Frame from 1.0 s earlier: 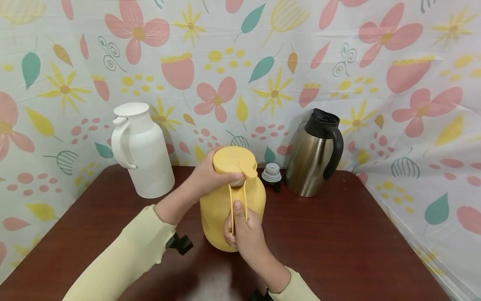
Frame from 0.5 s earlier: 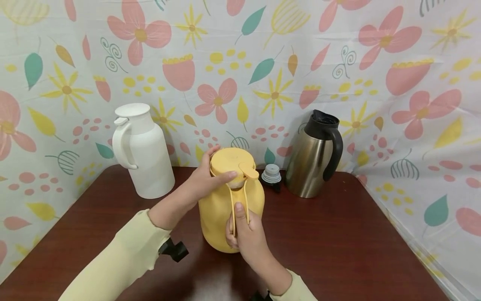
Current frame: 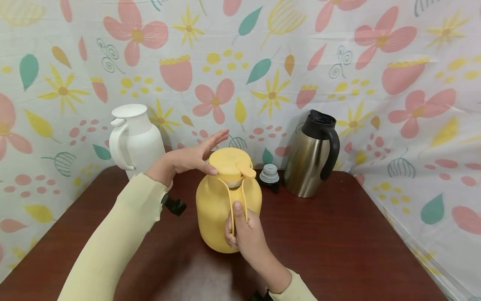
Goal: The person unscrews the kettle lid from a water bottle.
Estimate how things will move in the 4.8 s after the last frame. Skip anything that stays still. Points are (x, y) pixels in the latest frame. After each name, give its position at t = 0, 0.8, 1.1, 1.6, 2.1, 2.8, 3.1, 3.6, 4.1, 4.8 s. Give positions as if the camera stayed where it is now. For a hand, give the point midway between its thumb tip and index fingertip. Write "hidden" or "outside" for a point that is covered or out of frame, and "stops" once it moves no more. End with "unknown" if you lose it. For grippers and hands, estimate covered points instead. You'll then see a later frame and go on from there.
left hand: (233, 148) (243, 159) (241, 160) (233, 153) (242, 155) (243, 156) (235, 153) (231, 156) (241, 162) (234, 160)

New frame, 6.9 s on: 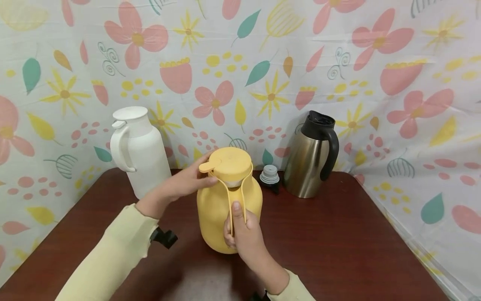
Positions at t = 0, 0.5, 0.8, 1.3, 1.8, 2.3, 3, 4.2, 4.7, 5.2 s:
yellow and white jug lid: (230, 164) (230, 164) (230, 163) (230, 163) (230, 163) (229, 163) (230, 163) (223, 153) hidden hidden
left hand: (230, 161) (234, 161) (238, 163) (239, 162) (236, 164) (224, 154) (238, 157) (229, 148) unknown

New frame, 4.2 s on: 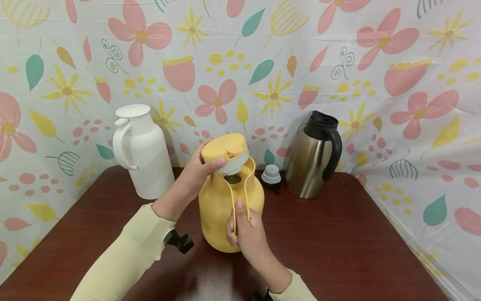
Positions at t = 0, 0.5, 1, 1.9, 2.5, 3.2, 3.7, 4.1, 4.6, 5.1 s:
yellow and white jug lid: (226, 152) hidden hidden (175, 202) (170, 219) (165, 237) (177, 244) (178, 243) (179, 242) (180, 236)

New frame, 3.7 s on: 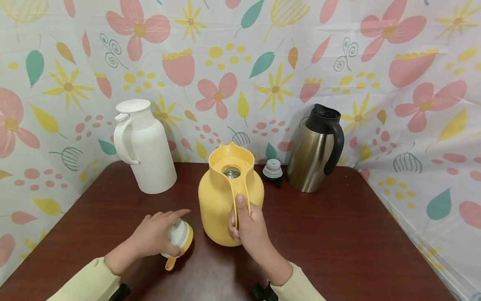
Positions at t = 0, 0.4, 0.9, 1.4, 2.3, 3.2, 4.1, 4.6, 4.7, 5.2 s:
yellow thermos jug: (231, 199) (231, 199) (230, 199) (230, 199) (232, 200) (232, 195) (234, 175) (236, 164) (236, 163) (236, 158)
yellow and white jug lid: (178, 238) (180, 237) (180, 237) (181, 231) (181, 229) (185, 216) (194, 193) (198, 182) (199, 180) (199, 175)
left hand: (193, 232) (194, 235) (194, 237) (193, 229) (184, 231) (188, 219) (199, 195) (202, 184) (202, 183) (203, 177)
right hand: (244, 210) (244, 210) (244, 211) (240, 211) (234, 226) (233, 221) (235, 191) (238, 175) (238, 173) (238, 165)

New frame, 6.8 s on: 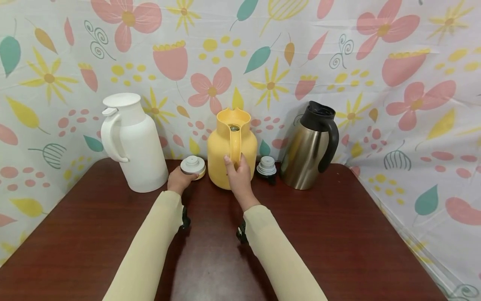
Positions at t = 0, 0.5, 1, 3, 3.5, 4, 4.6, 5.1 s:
yellow and white jug lid: (192, 167) (191, 167) (183, 167) stops
white thermos jug: (135, 143) (135, 143) (135, 143) (135, 143) (134, 143) (136, 146) (137, 154) (144, 166)
left hand: (198, 171) (191, 175) (190, 192) (104, 124) unknown
right hand: (234, 158) (236, 158) (237, 166) (159, 131) (153, 137) (155, 142) (160, 149) (169, 161)

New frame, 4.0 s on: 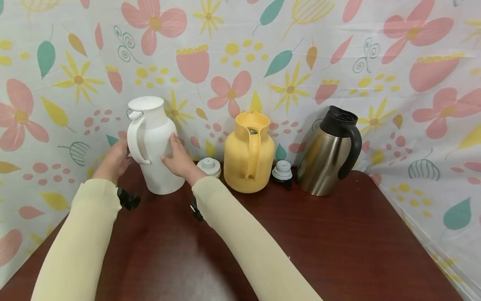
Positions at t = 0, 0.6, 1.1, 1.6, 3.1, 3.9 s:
white thermos jug: (156, 146) (157, 154) (164, 166) (177, 179) (229, 200) (245, 201)
left hand: (147, 131) (143, 142) (150, 158) (163, 173) (215, 197) (231, 199)
right hand: (175, 144) (179, 151) (189, 163) (206, 174) (260, 199) (276, 201)

